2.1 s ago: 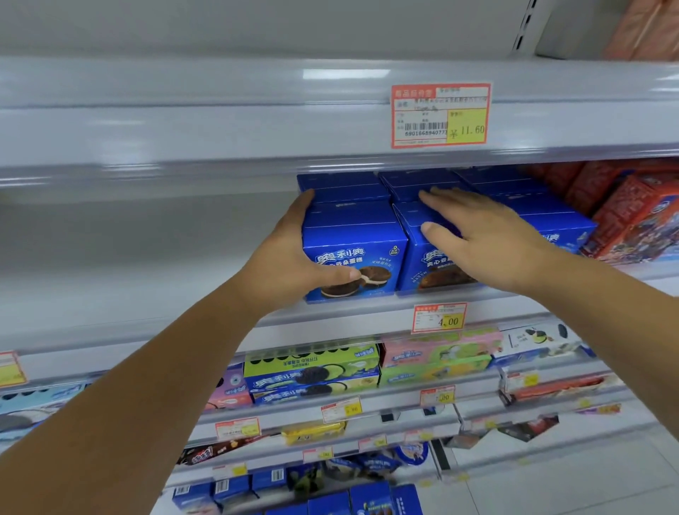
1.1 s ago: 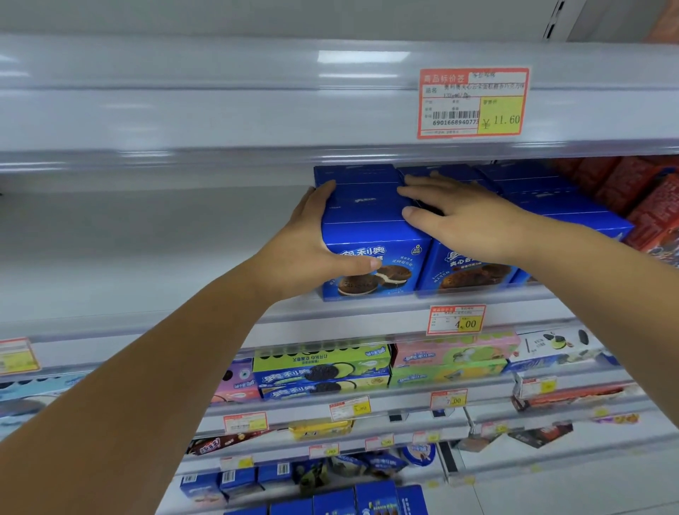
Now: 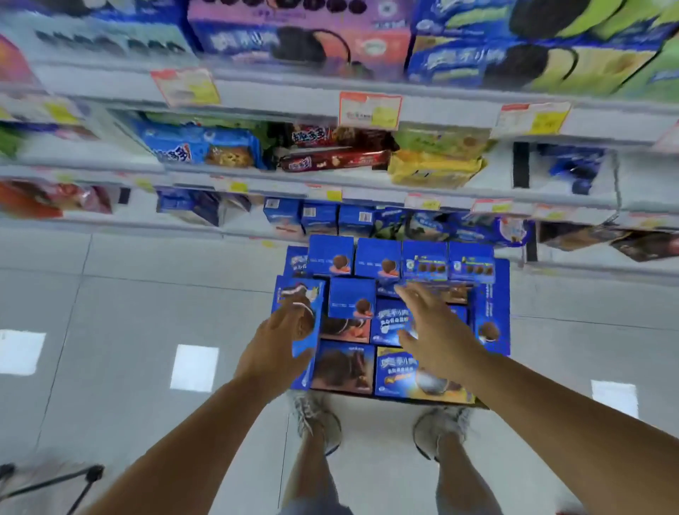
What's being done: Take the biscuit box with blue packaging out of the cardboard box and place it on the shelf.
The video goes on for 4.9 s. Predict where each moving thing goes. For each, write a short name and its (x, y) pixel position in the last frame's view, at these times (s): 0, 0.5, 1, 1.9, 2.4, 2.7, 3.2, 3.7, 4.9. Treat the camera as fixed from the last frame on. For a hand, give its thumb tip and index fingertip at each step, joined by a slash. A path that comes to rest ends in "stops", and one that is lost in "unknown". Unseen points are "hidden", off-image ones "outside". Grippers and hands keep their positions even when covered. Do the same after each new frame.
small blue strawberry Oreo box: (349, 309) (346, 307) (387, 312) (398, 274) hidden hidden hidden hidden hidden
small blue Minions Oreo box: (471, 263) (471, 263) (471, 263) (503, 277) hidden hidden hidden hidden hidden
left hand: (311, 351)/(307, 308) (323, 345)/(307, 307) (375, 355)/(370, 296) (399, 308)/(380, 259) unknown
right hand: (396, 326)/(395, 279) (361, 328)/(364, 303) (396, 326)/(402, 290) (511, 289)/(529, 241) unknown

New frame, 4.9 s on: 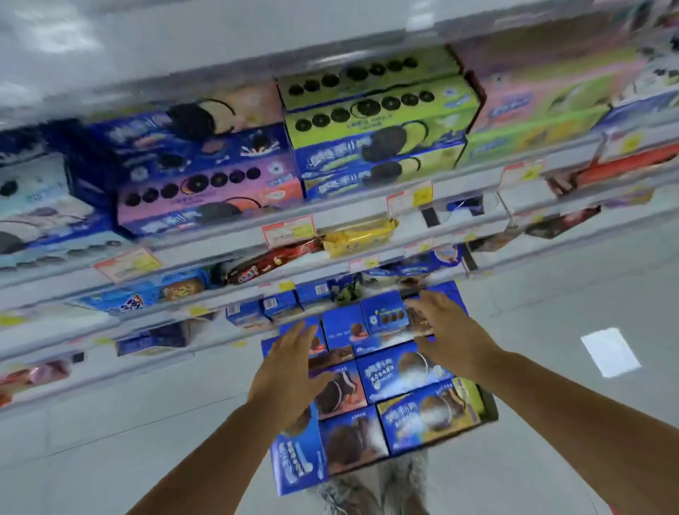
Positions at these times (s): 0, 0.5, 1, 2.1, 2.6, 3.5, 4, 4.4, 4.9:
small blue strawberry Oreo box: (345, 326) (345, 326) (369, 308) outside outside outside stops
small blue Minions Oreo box: (384, 313) (383, 315) (452, 292) hidden outside hidden hidden hidden hidden
small blue strawberry Oreo box: (308, 333) (308, 333) (308, 333) (308, 333) (308, 333) (308, 333) (308, 333) (304, 334) (262, 305)
left hand: (334, 365)/(313, 315) (349, 344)/(329, 301) (376, 347)/(332, 255) unknown
right hand: (413, 332)/(405, 292) (393, 332)/(380, 289) (466, 327)/(449, 255) unknown

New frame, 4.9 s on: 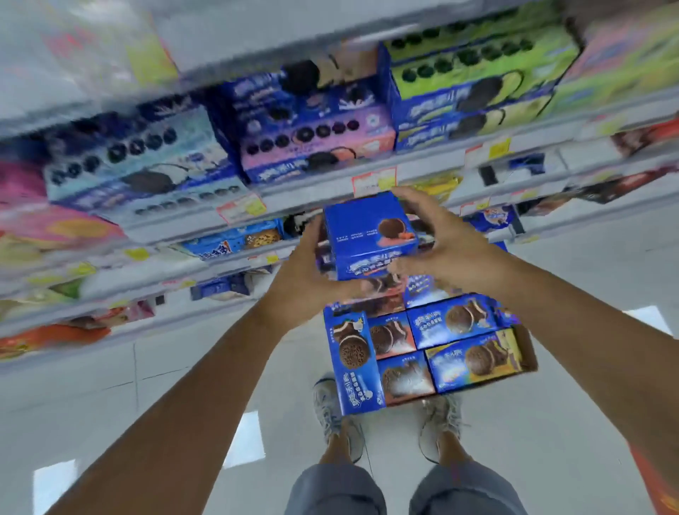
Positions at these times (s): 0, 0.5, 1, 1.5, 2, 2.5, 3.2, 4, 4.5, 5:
small blue strawberry Oreo box: (370, 238) hidden outside outside outside outside outside outside stops
left hand: (371, 286)/(343, 217) outside outside outside outside outside outside (341, 212)/(314, 140) (361, 394)/(323, 379) (357, 390)/(335, 376)
right hand: (391, 264)/(392, 185) outside outside outside outside outside outside (498, 143)/(482, 78) (391, 341)/(384, 316) (350, 330)/(354, 298)

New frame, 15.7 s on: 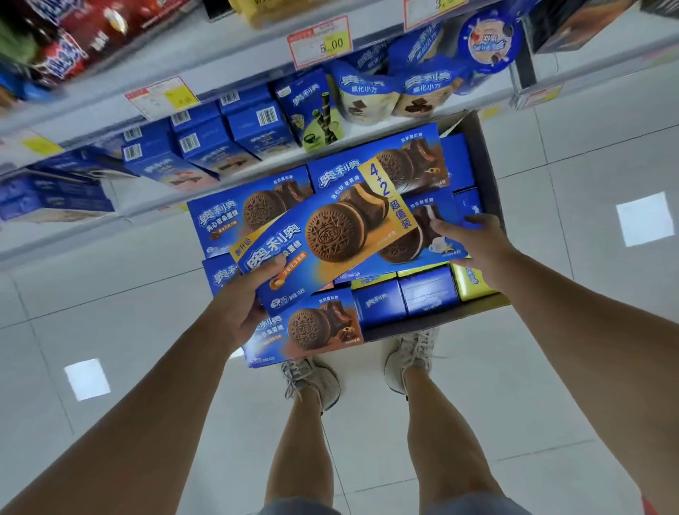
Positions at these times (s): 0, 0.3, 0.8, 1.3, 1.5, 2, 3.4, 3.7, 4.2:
blue and yellow 4+2 Oreo box: (324, 236) (299, 213) hidden hidden hidden hidden hidden hidden hidden
long blue vanilla Oreo box: (408, 236) (440, 239) hidden hidden hidden hidden hidden hidden hidden
left hand: (292, 262)/(288, 251) (228, 256)/(236, 230) unknown
right hand: (430, 223)/(453, 222) (493, 235)/(501, 226) unknown

